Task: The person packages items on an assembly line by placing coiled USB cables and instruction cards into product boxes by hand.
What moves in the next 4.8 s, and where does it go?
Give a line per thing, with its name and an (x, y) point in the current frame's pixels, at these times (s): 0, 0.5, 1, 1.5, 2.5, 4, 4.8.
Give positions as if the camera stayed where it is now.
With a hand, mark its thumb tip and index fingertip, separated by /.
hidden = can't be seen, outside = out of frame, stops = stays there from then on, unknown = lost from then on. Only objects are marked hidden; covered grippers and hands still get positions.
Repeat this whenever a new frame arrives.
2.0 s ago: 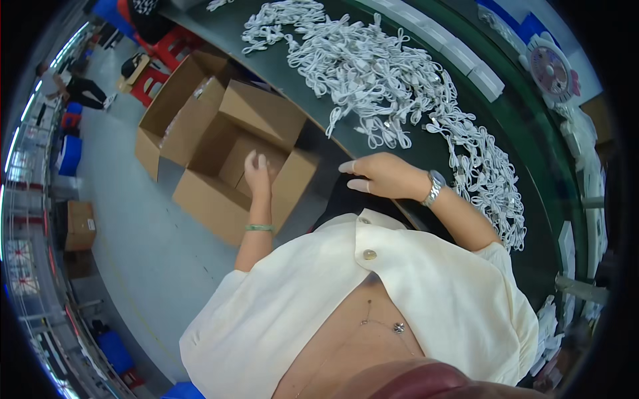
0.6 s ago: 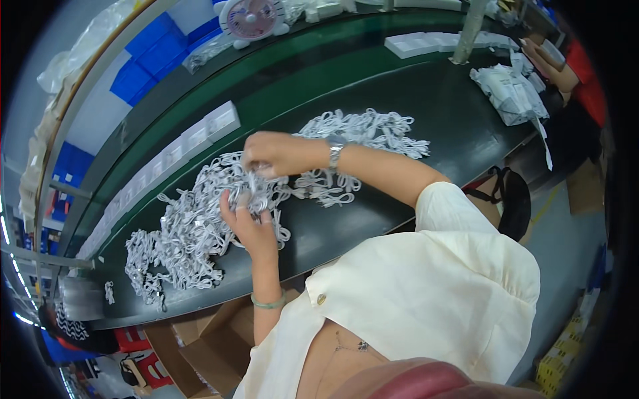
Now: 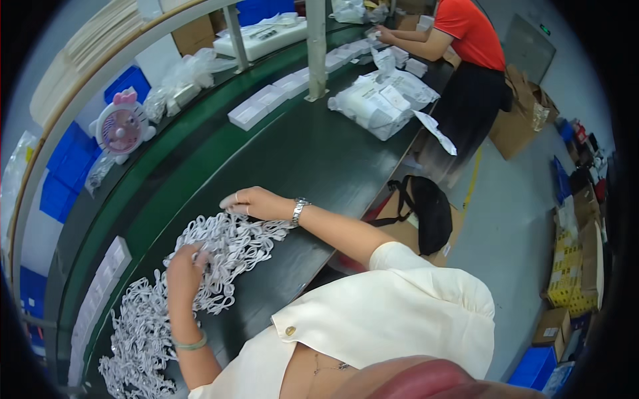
white product box: (290, 86) (290, 86) (290, 86) (290, 86) (290, 86) (290, 86) (240, 130)
coiled white USB cable: (236, 209) (274, 164) (255, 146) (225, 128) (150, 195) stops
coiled white USB cable: hidden (232, 207) (218, 195) (208, 193) (191, 178) (163, 179) (163, 179)
left hand: (203, 255)/(199, 247) (242, 197)/(243, 205) (231, 176)/(240, 178) (224, 184)/(229, 178) (220, 186)/(208, 179) (214, 190)/(219, 188) (207, 189)/(211, 189)
right hand: (234, 215)/(224, 210) (280, 153)/(278, 148) (265, 139)/(263, 133) (237, 128)/(235, 124) (204, 176)/(206, 177) (242, 119)/(246, 122) (233, 127)/(236, 125)

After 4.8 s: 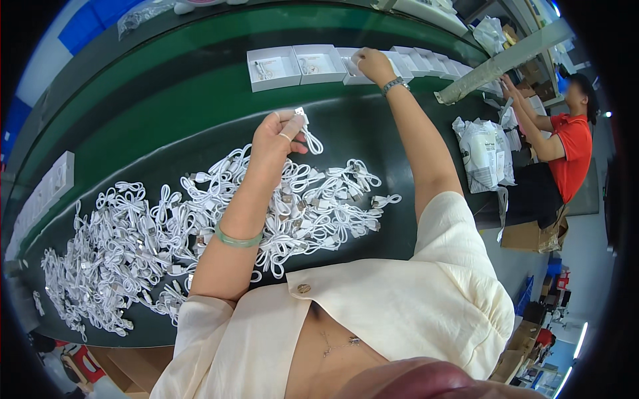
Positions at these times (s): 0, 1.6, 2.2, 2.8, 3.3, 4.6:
white product box: (274, 68) (274, 68) (274, 68) (274, 68) (74, 164) (54, 182)
white product box: (319, 63) (319, 63) (319, 63) (319, 63) (111, 137) (50, 194)
white product box: (352, 67) (321, 68) (321, 68) (321, 68) (135, 129) (61, 190)
white product box: (398, 66) (398, 66) (398, 66) (398, 66) (172, 111) (102, 146)
white product box: (412, 61) (412, 61) (374, 55) (347, 57) (232, 67) (131, 113)
white product box: hidden (400, 55) (400, 55) (400, 55) (400, 55) (356, 58)
coiled white USB cable: (356, 60) (308, 70) (308, 70) (308, 70) (308, 70) hidden
coiled white USB cable: (309, 133) (371, 153) (377, 49) hidden hidden (125, 117)
coiled white USB cable: hidden (342, 164) (334, 122) (327, 120) (325, 151) (332, 116)
left hand: (302, 120)/(302, 120) (328, 172)/(318, 168) (324, 136)/(326, 126) (325, 131)/(328, 127) (333, 154)/(348, 149) (318, 141)/(329, 132)
right hand: (351, 59)/(353, 58) (371, 140)/(362, 135) (372, 46)/(378, 41) (340, 63)/(346, 61) (210, 84)/(221, 80) (384, 56)/(406, 59)

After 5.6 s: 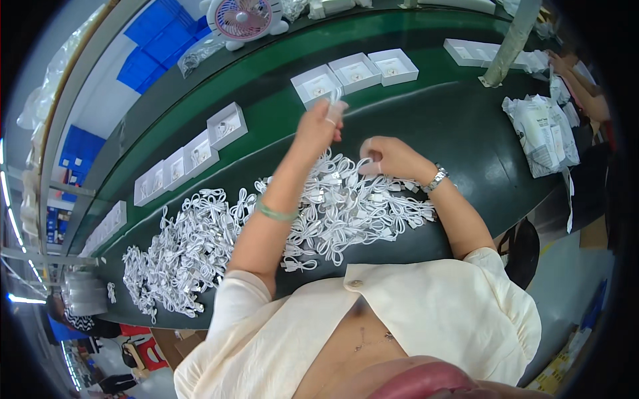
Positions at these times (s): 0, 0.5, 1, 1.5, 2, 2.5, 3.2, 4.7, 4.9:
coiled white USB cable: (334, 104) (292, 88) (257, 104) (209, 132) stops
coiled white USB cable: (365, 163) (367, 154) (336, 82) (308, 85) (237, 115) stops
coiled white USB cable: hidden hidden hidden (300, 162) (284, 153) (314, 131) (317, 124) (348, 117) (391, 57)
coiled white USB cable: hidden hidden hidden hidden (307, 156) (326, 137) (313, 88) (271, 102) (271, 102)
left hand: (341, 107)/(345, 109) (294, 88)/(284, 87) (289, 111)/(283, 112) (304, 169)/(294, 161) (285, 130)/(290, 129) (310, 121)/(307, 110) (321, 123)/(319, 111) (352, 129)/(339, 114) (342, 128)/(331, 113)
right hand: (364, 172)/(369, 161) (376, 154)/(383, 142) (341, 88)/(349, 86) (325, 86)/(328, 85) (342, 153)/(338, 145) (359, 138)/(357, 128) (325, 83)/(328, 82) (347, 115)/(344, 108) (387, 57)/(385, 46)

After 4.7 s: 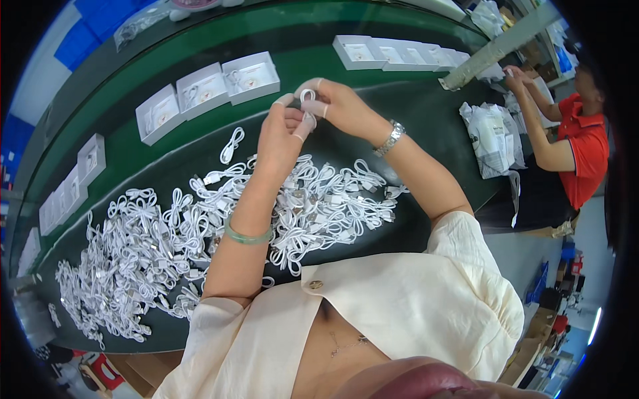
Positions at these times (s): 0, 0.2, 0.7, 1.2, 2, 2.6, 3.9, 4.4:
white product box: (160, 114) (160, 114) (160, 114) (160, 114) (78, 176) (49, 220) hidden hidden
white product box: (203, 91) (203, 91) (203, 91) (203, 91) (115, 142) (72, 190) (106, 155) (106, 155)
white product box: (251, 78) (251, 78) (251, 78) (251, 78) (148, 125) (79, 189) (104, 164) (104, 164)
white product box: (356, 52) (356, 52) (344, 54) (333, 54) (212, 89) (131, 141) hidden hidden
white product box: (391, 54) (386, 54) (378, 54) (370, 54) (266, 69) (169, 119) hidden hidden
white product box: hidden hidden hidden hidden (367, 56) (367, 56) (324, 62) (232, 81)
white product box: hidden hidden hidden hidden hidden hidden (361, 56) (277, 67)
white product box: hidden hidden hidden hidden hidden hidden (394, 56) (322, 62)
white product box: hidden hidden hidden hidden hidden hidden (424, 56) (368, 59)
coiled white USB cable: (308, 106) (361, 47) (378, 47) hidden hidden hidden hidden hidden
coiled white USB cable: (232, 145) (232, 145) (232, 145) (232, 145) (232, 145) (232, 145) (232, 145) (241, 133)
left hand: (311, 120)/(296, 101) (299, 118)/(288, 100) (301, 121)/(296, 109) (298, 122)/(295, 111) (292, 101)/(292, 92) (253, 100)/(252, 93) (293, 119)/(292, 112) (243, 120)/(240, 115)
right hand: (309, 104)/(303, 95) (357, 46)/(357, 35) (376, 44)/(375, 40) (393, 42)/(397, 43) (245, 77)/(254, 77) (161, 122)/(165, 125) (409, 60)/(411, 55) (342, 60)/(347, 56)

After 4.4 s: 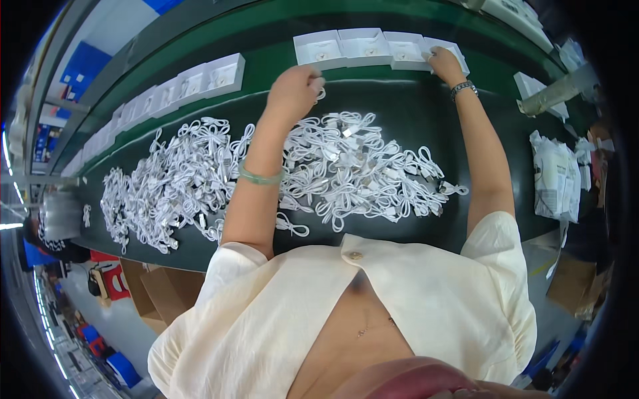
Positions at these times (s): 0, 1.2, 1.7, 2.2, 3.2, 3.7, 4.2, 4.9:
white product box: (318, 50) (287, 57) (261, 61) (224, 64) stops
white product box: (363, 47) (325, 51) (315, 50) (309, 52) (259, 64) stops
white product box: (405, 51) (292, 62) stops
white product box: (446, 56) (366, 51) stops
coiled white USB cable: (318, 93) (269, 49) (252, 61) stops
white card in clear sleeve: (368, 51) (368, 51) (368, 51) (368, 51) (285, 51) (258, 35) (242, 40) (191, 34)
left hand: (322, 83)/(320, 79) (278, 52)/(273, 49) (332, 65)/(319, 54) (302, 41)/(299, 39) (280, 59)/(277, 60) (255, 27)/(254, 32) (238, 34)/(237, 45) (187, 11)/(205, 18)
right hand: (425, 54)/(430, 51) (351, 110)/(351, 110) (355, 101)/(354, 105) (357, 104)/(356, 103) (308, 76)/(305, 71) (299, 65)/(295, 58) (259, 41)/(258, 40) (230, 11)/(220, 13)

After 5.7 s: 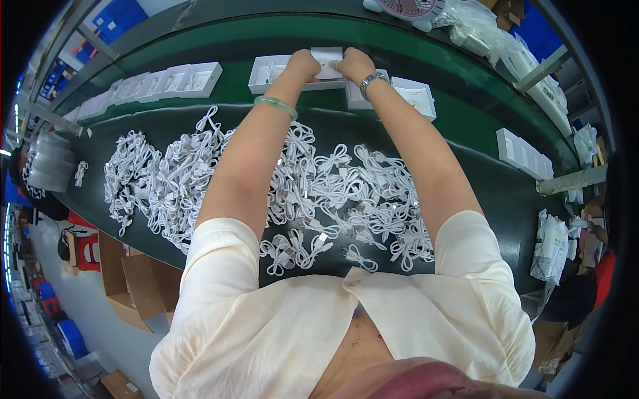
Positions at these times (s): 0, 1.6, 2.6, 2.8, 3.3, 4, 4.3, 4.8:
white product box: (324, 81) (286, 81) (259, 71) (253, 73) (289, 80) (287, 78) (270, 76) (270, 76)
coiled white USB cable: hidden hidden hidden hidden hidden hidden (314, 129) (311, 86)
white card in clear sleeve: (326, 62) (285, 58) (256, 41) (252, 43) (282, 54) (289, 75) (271, 78) (271, 78)
left hand: (317, 68)/(312, 70) (282, 55)/(279, 53) (249, 37)/(252, 37) (244, 37)/(246, 38) (282, 49)/(279, 50) (285, 78)/(281, 75) (270, 97)/(267, 91) (253, 99)/(250, 103)
right hand: (333, 65)/(344, 64) (304, 88)/(300, 81) (285, 71)/(282, 68) (279, 74)/(275, 72) (312, 86)/(315, 82) (322, 90)/(317, 84) (317, 133)/(320, 123) (313, 96)/(314, 94)

